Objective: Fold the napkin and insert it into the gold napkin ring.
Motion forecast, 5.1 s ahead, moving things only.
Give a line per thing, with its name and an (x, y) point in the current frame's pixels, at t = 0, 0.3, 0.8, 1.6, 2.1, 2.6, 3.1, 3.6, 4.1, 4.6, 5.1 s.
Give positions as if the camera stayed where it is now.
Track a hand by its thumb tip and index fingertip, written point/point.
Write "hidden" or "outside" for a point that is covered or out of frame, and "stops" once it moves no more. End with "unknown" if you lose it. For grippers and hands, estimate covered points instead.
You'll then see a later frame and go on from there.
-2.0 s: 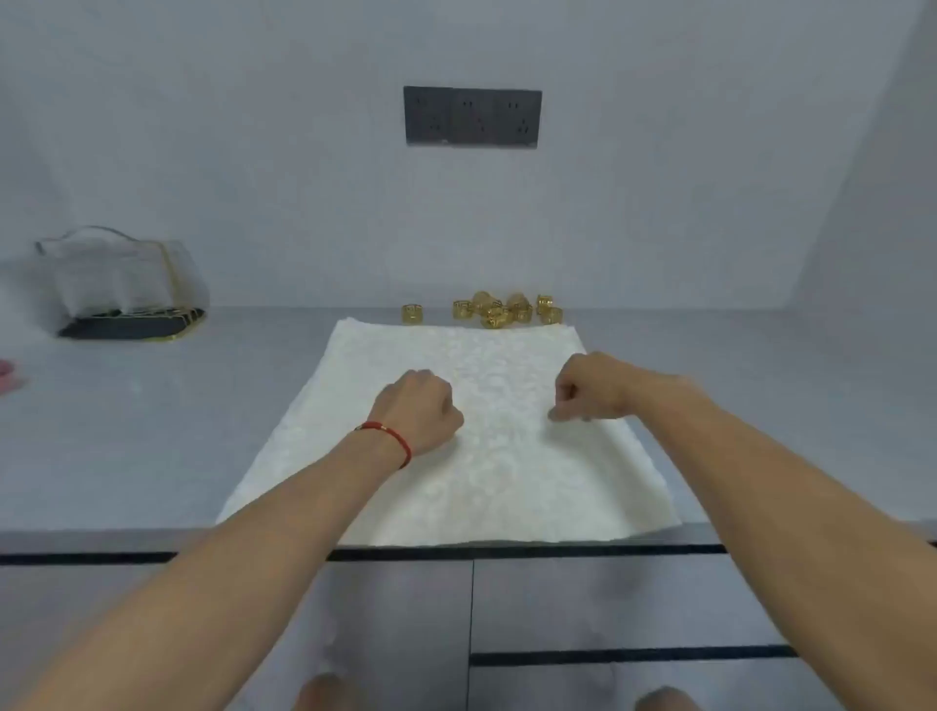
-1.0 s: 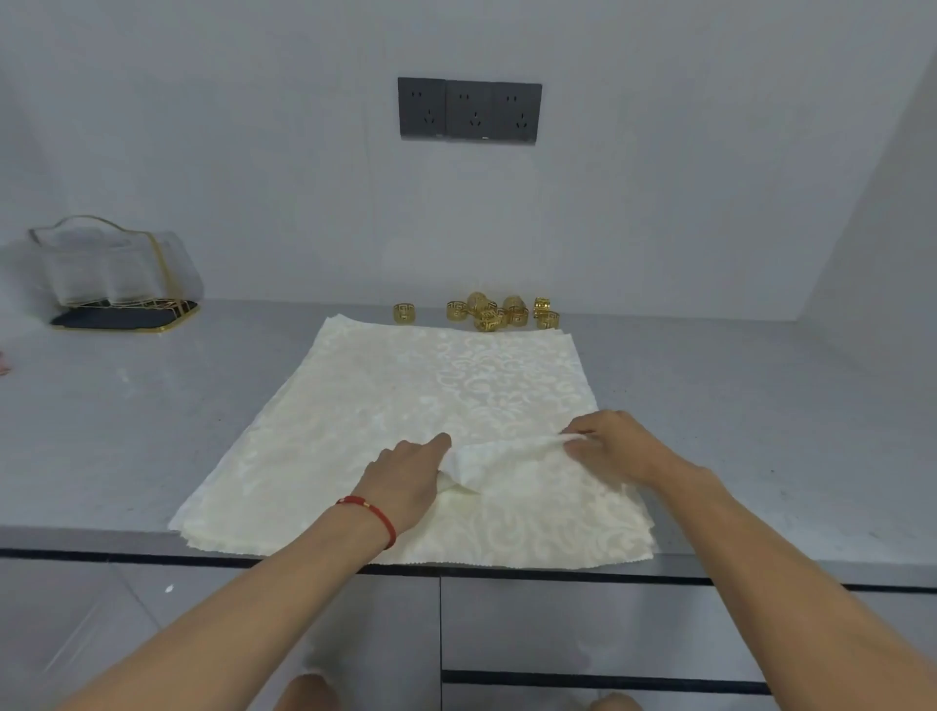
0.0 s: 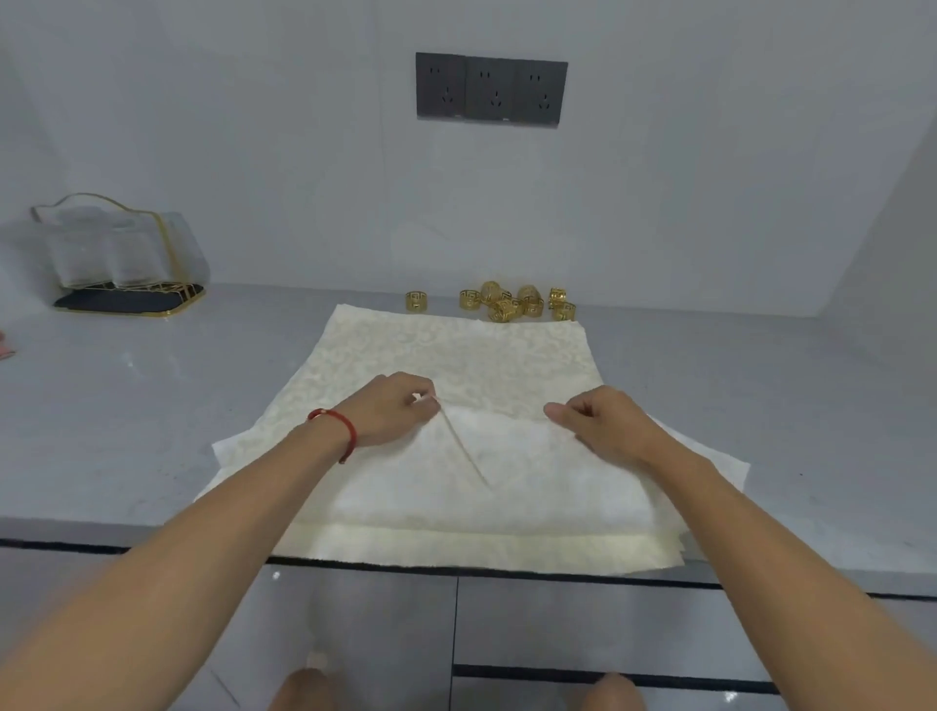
cream patterned cloth napkin: (490, 469) (492, 435) (479, 421) stops
left hand: (435, 397)/(423, 419) (437, 352)/(425, 372) (435, 341)/(424, 341) (473, 354)/(478, 337) (473, 356)/(479, 338) (460, 336)/(466, 336) (465, 333)/(468, 335) (460, 325)/(472, 332) (461, 338)/(474, 339) (458, 331)/(467, 340) (456, 343)/(459, 345)
right hand: (546, 402)/(594, 431) (542, 391)/(526, 376) (525, 336)/(531, 342) (496, 355)/(495, 348) (490, 328)/(493, 326) (503, 329)/(487, 328) (498, 329)/(487, 329) (498, 335)/(492, 338) (495, 339)/(490, 339) (505, 344)/(495, 343) (504, 345)/(502, 346)

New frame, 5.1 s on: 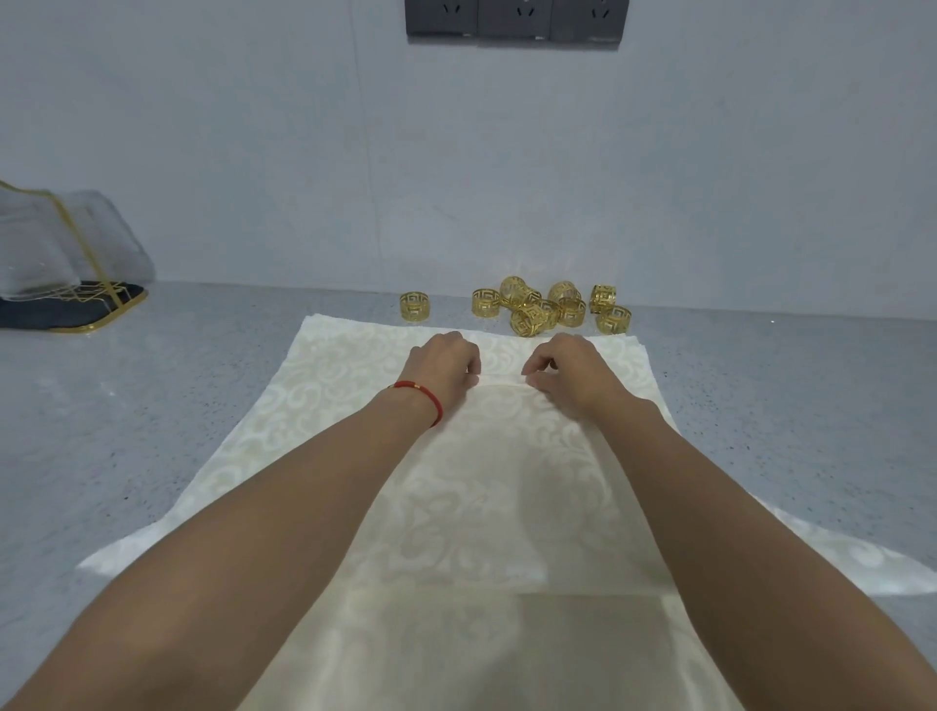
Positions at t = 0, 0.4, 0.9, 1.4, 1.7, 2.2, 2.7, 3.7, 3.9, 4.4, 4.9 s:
cream patterned cloth napkin: (501, 495) (501, 495) (502, 490) (500, 492) (499, 492) (501, 493) (505, 497) (504, 507) stops
left hand: (466, 373)/(470, 376) (454, 369)/(472, 377) (447, 381)/(462, 383) (437, 389)/(456, 387) (441, 391)/(449, 394) (428, 401)/(446, 399) (414, 412)/(447, 404) (396, 433)/(429, 431) (403, 434)/(422, 441) (382, 439)/(422, 424) (397, 450)/(410, 452)
right hand: (533, 374)/(530, 376) (551, 397)/(541, 390) (540, 388)/(536, 387) (559, 385)/(542, 386) (552, 393)/(548, 395) (565, 401)/(553, 402) (582, 439)/(568, 430) (606, 456)/(584, 450) (597, 429)/(584, 437) (611, 460)/(593, 454) (615, 457)/(604, 464)

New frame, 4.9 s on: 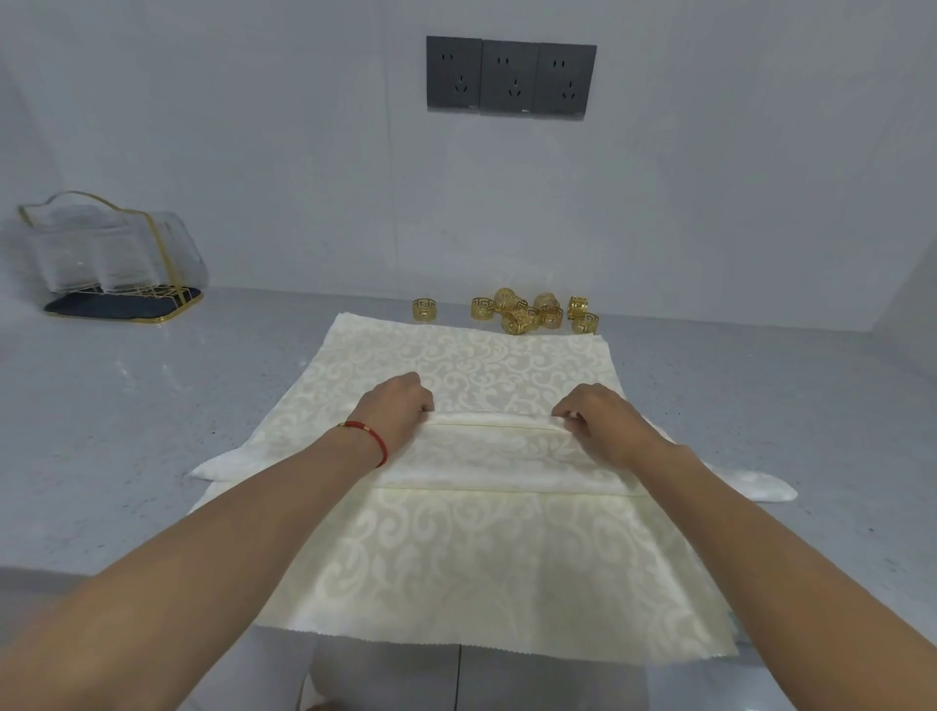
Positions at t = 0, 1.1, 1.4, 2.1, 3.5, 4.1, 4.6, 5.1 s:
cream patterned cloth napkin: (495, 453) (496, 463) (496, 464) (493, 473) (444, 491) (463, 489) (459, 494) (515, 475)
left hand: (414, 407)/(423, 410) (403, 419)/(423, 413) (398, 434)/(414, 440) (395, 453)/(418, 456) (421, 479)/(413, 479) (414, 475)/(414, 476) (405, 501)/(439, 493) (461, 494)/(440, 502)
right hand: (576, 415)/(569, 422) (586, 448)/(580, 442) (584, 449)/(582, 454) (598, 468)/(581, 465) (459, 472)/(466, 426) (448, 474)/(468, 422) (445, 479)/(468, 427) (513, 426)/(490, 429)

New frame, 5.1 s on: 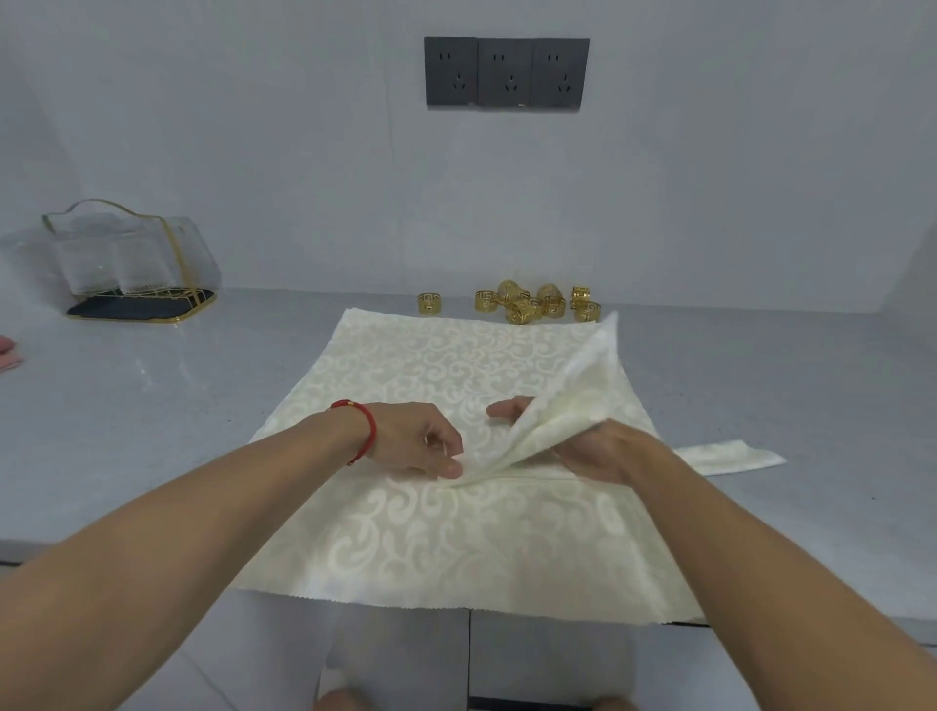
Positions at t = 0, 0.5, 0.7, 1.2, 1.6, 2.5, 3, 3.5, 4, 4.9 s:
cream patterned cloth napkin: (520, 452) (530, 481) (527, 484) (517, 480) (514, 483) (499, 454) (497, 446) (499, 446) (507, 432) (472, 369)
left hand: (468, 470)/(448, 476) (482, 466)/(449, 466) (485, 469)/(450, 470) (479, 474)/(453, 470) (486, 464)/(453, 459) (486, 444)/(457, 445) (488, 448)/(478, 428) (487, 448)/(472, 434) (487, 438)/(485, 418) (449, 373)/(440, 372)
right hand: (517, 405)/(495, 410) (545, 457)/(552, 459) (541, 467)/(561, 469) (539, 458)/(549, 449) (539, 470)/(541, 466) (515, 434)/(514, 428) (507, 448)/(498, 440) (503, 439)/(495, 429) (504, 427)/(498, 417) (524, 309)/(526, 309)

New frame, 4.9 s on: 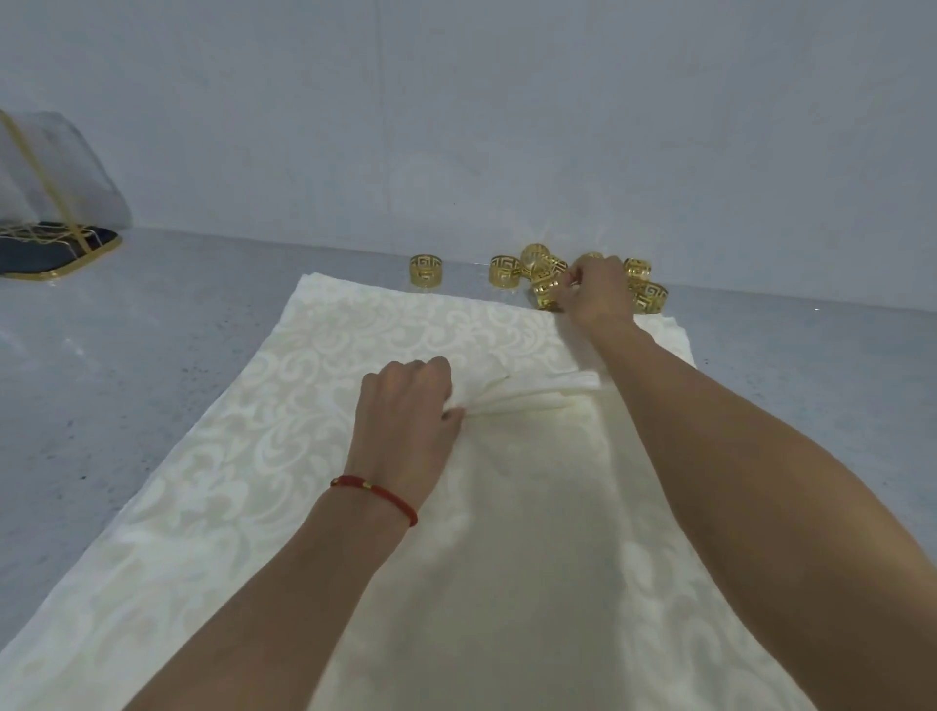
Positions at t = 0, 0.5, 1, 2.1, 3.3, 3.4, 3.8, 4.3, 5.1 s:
cream patterned cloth napkin: (490, 396) (485, 383) (469, 375) (521, 379) (544, 417) (545, 417) (547, 417) (551, 405) (565, 439)
gold napkin ring: (550, 293) (550, 286) hidden (677, 386) (588, 415) (588, 416) (588, 414) (598, 403) (608, 432)
left hand: (454, 398)/(439, 398) (433, 401)/(426, 398) (433, 394)/(419, 393) (467, 399)/(450, 392) (510, 436)/(494, 430) (508, 439)/(491, 434) (513, 446)/(494, 437) (515, 434)/(499, 428) (529, 456)/(515, 447)
right hand: (560, 288)/(563, 289) (537, 298)/(565, 272) (534, 283)/(557, 257) (690, 373)/(663, 370) (580, 443)/(607, 408) (583, 447)/(604, 402) (585, 443)/(623, 393) (632, 400)/(606, 417) (609, 434)/(597, 431)

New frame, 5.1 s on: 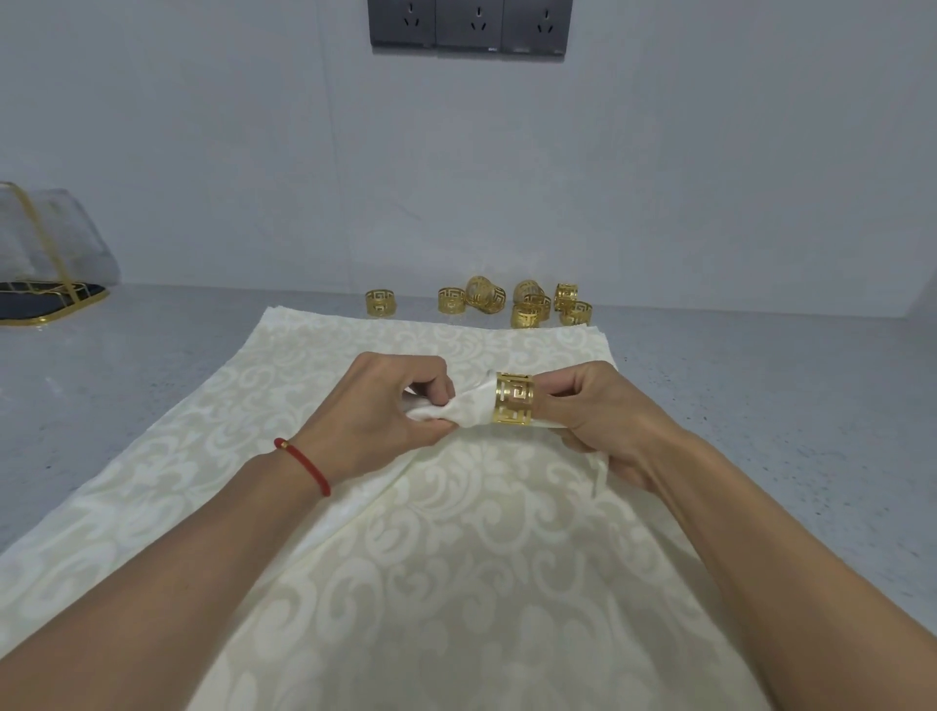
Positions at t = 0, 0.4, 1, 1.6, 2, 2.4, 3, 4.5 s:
cream patterned cloth napkin: (476, 405) (459, 405) (483, 382) (469, 396) (467, 389) (472, 389) (462, 381) (772, 438)
gold napkin ring: (514, 399) (490, 390) (453, 386) (475, 393) (474, 382) (468, 383) (465, 371) (786, 430)
left hand: (448, 424)/(431, 411) (503, 422)/(502, 360) (474, 408)/(462, 378) (466, 415)/(456, 383) (461, 392)/(466, 382) (454, 393)/(456, 375) (442, 370)/(455, 373) (739, 415)/(721, 418)
right hand: (513, 398)/(504, 398) (504, 395)/(495, 394) (526, 361)/(526, 357) (509, 380)/(510, 384) (504, 360)/(494, 382) (516, 362)/(526, 404) (518, 415)/(520, 415) (829, 406)/(818, 417)

